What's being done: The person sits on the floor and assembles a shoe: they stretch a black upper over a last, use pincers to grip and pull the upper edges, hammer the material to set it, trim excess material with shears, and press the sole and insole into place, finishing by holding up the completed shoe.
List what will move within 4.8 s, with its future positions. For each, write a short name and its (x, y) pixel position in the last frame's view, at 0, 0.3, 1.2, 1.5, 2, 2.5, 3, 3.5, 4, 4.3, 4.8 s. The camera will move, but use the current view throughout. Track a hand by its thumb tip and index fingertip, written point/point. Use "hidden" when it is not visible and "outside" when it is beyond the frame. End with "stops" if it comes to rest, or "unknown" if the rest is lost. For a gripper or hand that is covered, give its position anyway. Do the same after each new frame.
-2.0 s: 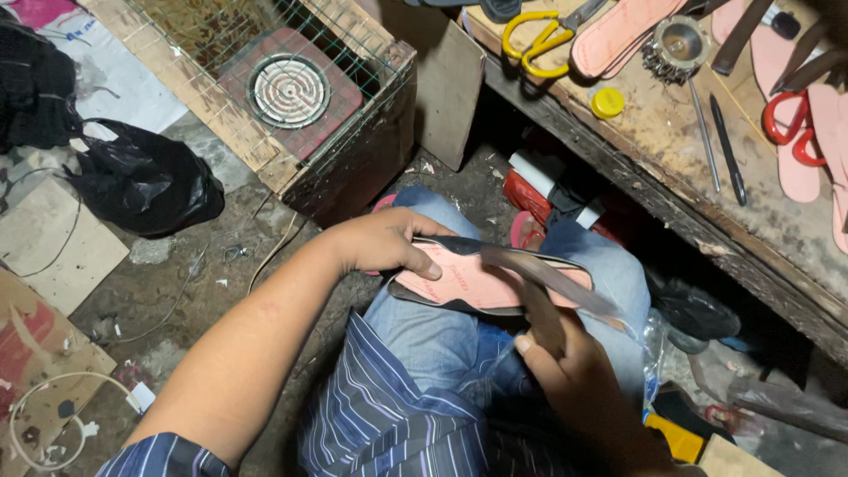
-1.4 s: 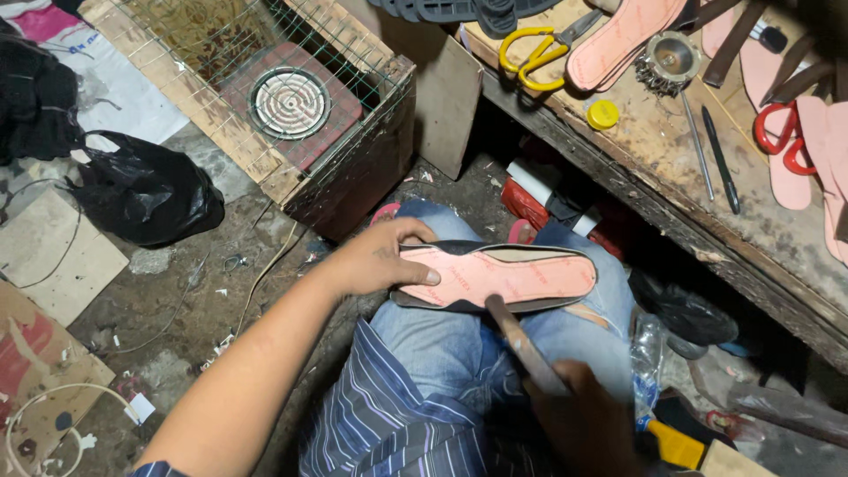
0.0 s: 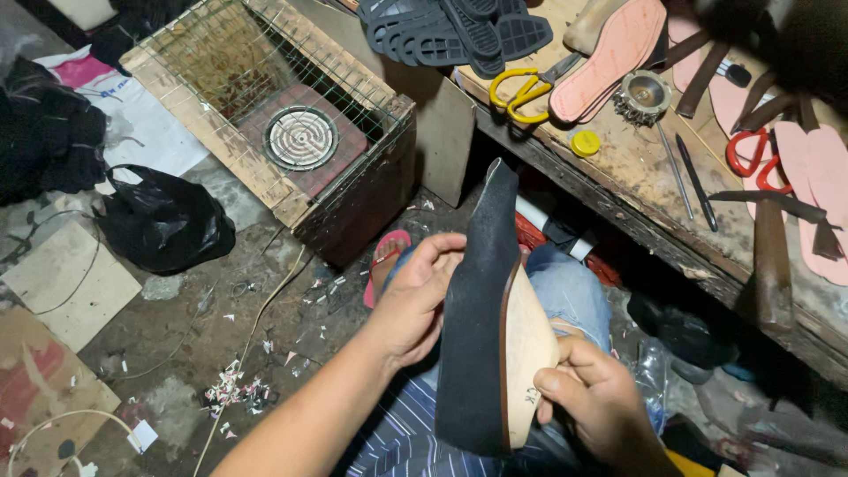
black shoe upper on a last with pink insole: (490, 325) (476, 318) (437, 266) (439, 271) (442, 278) (446, 281) (440, 298) (475, 312) (432, 257) (466, 289) (476, 328)
metal pincers with grey handles: hidden hidden hidden hidden hidden hidden hidden (566, 441) (566, 441) (599, 413) (535, 390)
left hand: (454, 258)/(476, 246) (452, 306)/(479, 294) (404, 230)/(438, 230) (402, 251)/(441, 244) (404, 259)/(446, 253) (421, 258)/(449, 254) (419, 261)/(428, 228) (477, 294)/(494, 260) (449, 278)/(446, 230) (481, 313)/(491, 267) (501, 354)/(523, 314)
right hand: (549, 366)/(539, 358) (529, 417)/(530, 390) (532, 402)/(534, 377) (483, 351)/(511, 324) (469, 343)/(494, 311) (480, 369)/(503, 323) (517, 335)/(491, 325) (520, 309)/(543, 263) (575, 449)/(587, 418) (584, 425)/(573, 384) (549, 420)/(510, 381)

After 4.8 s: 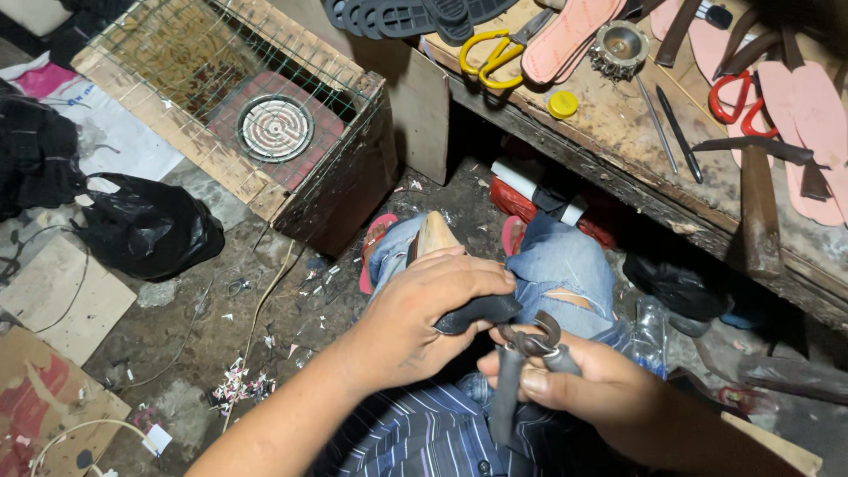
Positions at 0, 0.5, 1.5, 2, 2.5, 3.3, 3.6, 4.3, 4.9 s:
black shoe upper on a last with pink insole: (461, 305) (478, 287) (442, 270) (421, 228) (420, 230) (516, 231) (485, 254) (496, 272) (541, 259)
metal pincers with grey handles: (526, 360) (532, 326) (521, 330) (455, 271) (456, 296) (556, 315) (606, 305) (613, 324) (590, 281)
left hand: (489, 329)/(506, 287) (476, 306)/(501, 256) (435, 282)/(463, 246) (419, 240)/(429, 188) (416, 237)/(431, 197) (523, 257)/(528, 202) (562, 290)/(583, 238) (570, 299)/(592, 259) (556, 274)/(558, 235)
right hand: (544, 388)/(505, 354) (503, 328)/(514, 313) (506, 315)/(461, 312) (437, 269)/(442, 244) (463, 292)/(440, 283) (532, 327)/(515, 304) (590, 329)/(605, 299) (605, 353)/(626, 317) (560, 280)/(596, 270)

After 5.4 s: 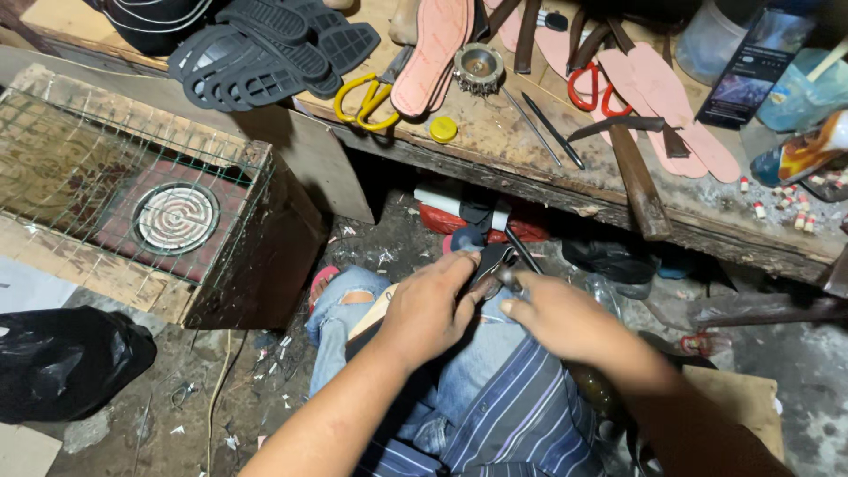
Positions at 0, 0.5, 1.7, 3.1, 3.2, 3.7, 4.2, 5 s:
black shoe upper on a last with pink insole: (457, 278) (408, 314) (461, 286) (463, 280) (463, 283) (413, 299) (468, 285) (474, 283)
metal pincers with grey handles: (510, 281) (517, 307) (506, 296) (510, 294) (511, 301) (519, 298) stops
left hand: (475, 292)/(475, 256) (490, 312)/(494, 273) (483, 301)/(484, 269) (482, 291)/(474, 252) (483, 293)/(477, 258) (493, 299)/(481, 256) stops
right hand: (495, 315)/(507, 309) (509, 322)/(528, 310) (496, 306)/(517, 305) (507, 304)/(513, 292) (509, 309)/(519, 298) (513, 320)/(517, 290) (514, 314)/(522, 296) (519, 305)/(527, 295)

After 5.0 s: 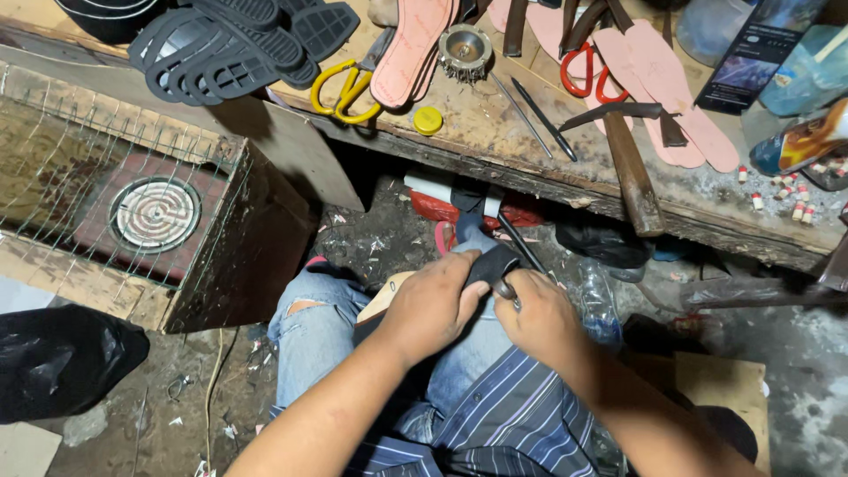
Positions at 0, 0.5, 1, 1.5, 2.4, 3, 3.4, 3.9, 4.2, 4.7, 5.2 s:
black shoe upper on a last with pink insole: (464, 278) (404, 304) (410, 299) (407, 307) (407, 312) (411, 313) (411, 318) (409, 317) (438, 304) (436, 301) (430, 301)
metal pincers with grey handles: (509, 294) (517, 305) (512, 294) (519, 290) (526, 298) (521, 312) (525, 318) (524, 317) (503, 316) (491, 313) (492, 311)
left hand: (482, 289)/(475, 252) (487, 283)/(482, 253) (486, 285)/(483, 251) (493, 287)/(486, 263) (500, 293)/(492, 268) (508, 301)/(499, 271) (507, 314)/(501, 277) (506, 315)/(500, 281) (491, 297)/(492, 270) (481, 300)/(487, 272) (478, 300)/(482, 269)
right hand: (510, 299)/(518, 288) (500, 329)/(503, 298) (514, 298)/(521, 286) (515, 320)/(525, 306) (518, 327)/(532, 317) (528, 320)/(544, 316) (527, 337)/(538, 332) (521, 340)/(537, 330) (511, 319)/(523, 307) (506, 311)/(519, 306) (494, 315)/(515, 306)

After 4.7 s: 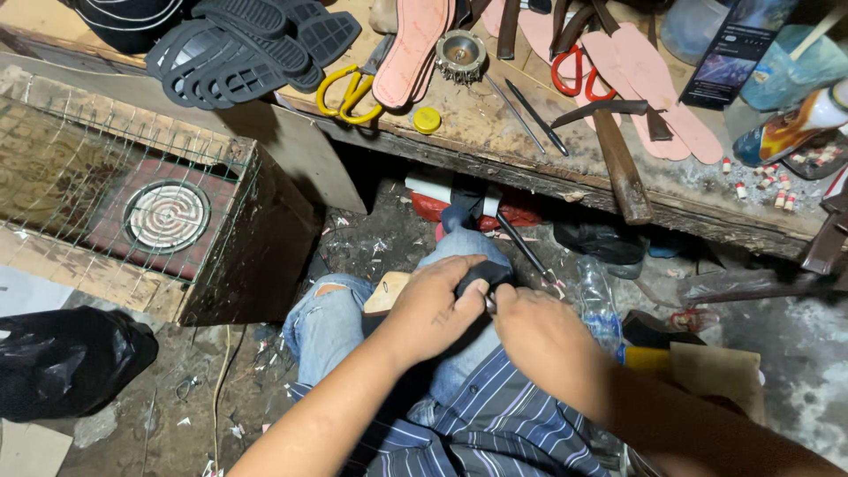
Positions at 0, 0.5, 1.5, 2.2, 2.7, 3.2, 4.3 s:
black shoe upper on a last with pink insole: (437, 291) (431, 292) (429, 297) (448, 286) (448, 283) (457, 283) (455, 269)
wooden-handled cobbler's hammer: (619, 159) (619, 159) (619, 159) (619, 159) (619, 159) (616, 153) (588, 323)
metal pincers with grey handles: (490, 303) (491, 301) hidden (495, 304) (491, 308) (535, 420) (535, 420)
left hand: (480, 290)/(485, 264) (477, 289)/(481, 261) (484, 303)/(483, 270) (470, 300)/(478, 265) (476, 289)/(483, 272) (480, 297)/(484, 267) (469, 272)/(464, 240)
right hand: (504, 303)/(518, 298) (494, 307)/(514, 298) (486, 354)/(497, 349) (499, 333)/(506, 311) (474, 346)/(484, 349) (591, 217)/(630, 181) (557, 351)/(566, 330)

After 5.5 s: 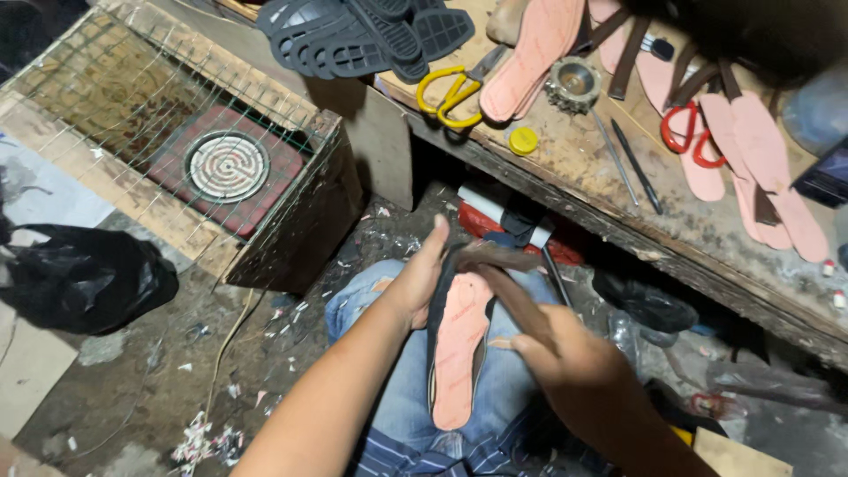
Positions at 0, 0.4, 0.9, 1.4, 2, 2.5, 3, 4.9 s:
black shoe upper on a last with pink insole: (461, 331) (465, 332) (463, 333) (466, 330) (458, 320) (443, 280) (458, 274) (214, 221)
wooden-handled cobbler's hammer: (517, 302) (564, 306) (502, 324) (705, 396) (703, 231) (706, 233) (706, 233) hidden
left hand: (443, 213)/(496, 256) (437, 213)/(502, 246) (438, 212)/(498, 247) (438, 208)/(498, 253) (465, 297)/(472, 248) (399, 297)/(409, 247) (390, 389)/(382, 301) (199, 222)/(185, 221)
right hand: (531, 347)/(545, 327) (527, 347)/(542, 328) (522, 368)/(542, 347) (560, 354)/(561, 341) (679, 264)/(725, 258) (465, 353)/(474, 291) (481, 305)/(465, 284) unknown

